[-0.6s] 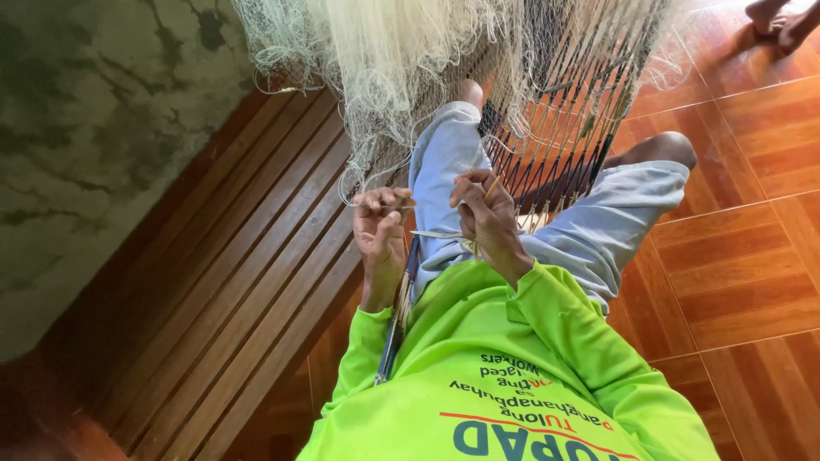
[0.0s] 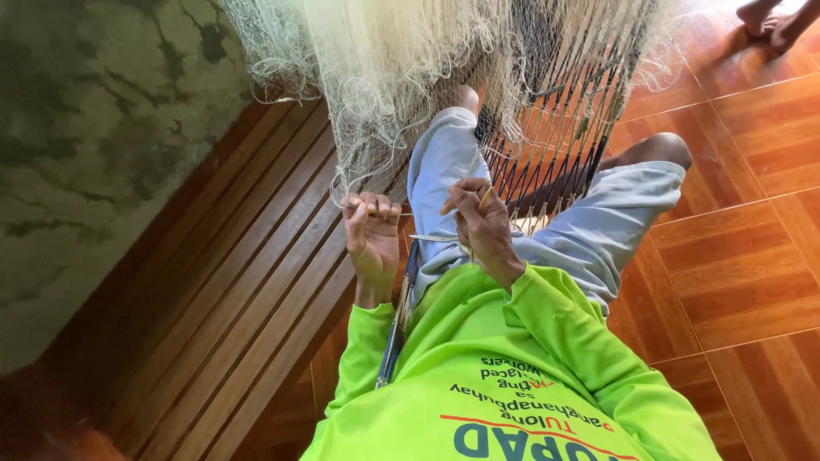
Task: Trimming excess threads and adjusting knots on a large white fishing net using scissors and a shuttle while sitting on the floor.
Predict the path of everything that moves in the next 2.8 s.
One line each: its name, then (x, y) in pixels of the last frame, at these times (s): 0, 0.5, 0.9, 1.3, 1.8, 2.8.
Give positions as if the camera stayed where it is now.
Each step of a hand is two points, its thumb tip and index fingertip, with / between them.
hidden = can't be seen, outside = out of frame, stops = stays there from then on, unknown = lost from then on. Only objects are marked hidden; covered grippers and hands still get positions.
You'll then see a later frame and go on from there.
large white fishing net: (404, 64) (396, 65) (389, 66) (388, 66) (365, 69) (404, 61)
thin yellow netting shuttle: (484, 200) (485, 199) (488, 198) (487, 198) (553, 178) (537, 194)
left hand: (360, 207)/(354, 202) (356, 194)/(372, 207) (322, 196)/(339, 191) (308, 193)/(319, 187) (215, 208)/(228, 188) (377, 190)/(385, 190)
right hand: (461, 189)/(458, 187) (463, 188)/(460, 187) (464, 187)/(461, 186) (464, 189)/(460, 187) (536, 161)/(530, 161) (511, 183)/(510, 180)

